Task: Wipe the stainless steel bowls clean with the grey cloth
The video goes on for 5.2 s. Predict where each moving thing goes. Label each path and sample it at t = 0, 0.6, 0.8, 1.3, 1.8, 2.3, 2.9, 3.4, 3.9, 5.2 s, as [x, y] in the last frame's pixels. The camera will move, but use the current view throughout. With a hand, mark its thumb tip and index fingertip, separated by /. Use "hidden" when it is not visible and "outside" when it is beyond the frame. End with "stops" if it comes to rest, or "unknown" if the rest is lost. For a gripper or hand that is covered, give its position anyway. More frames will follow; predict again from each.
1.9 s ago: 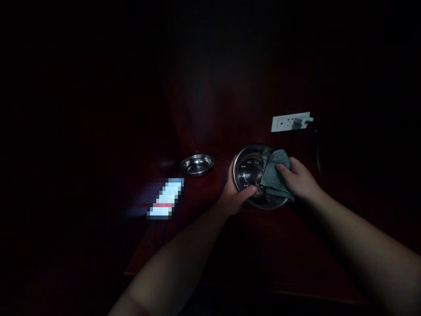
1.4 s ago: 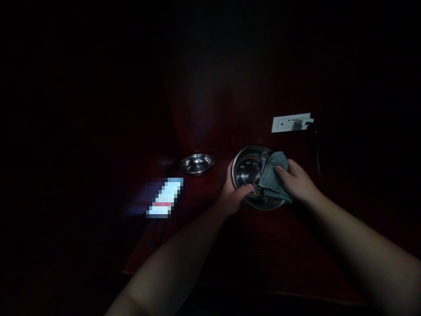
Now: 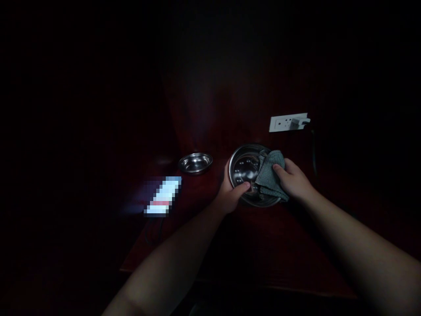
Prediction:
left hand: [251, 184]/[235, 157] [246, 183]/[237, 157] [245, 183]/[237, 158] [245, 184]/[236, 158] [245, 183]/[237, 159] [245, 183]/[237, 160] stops

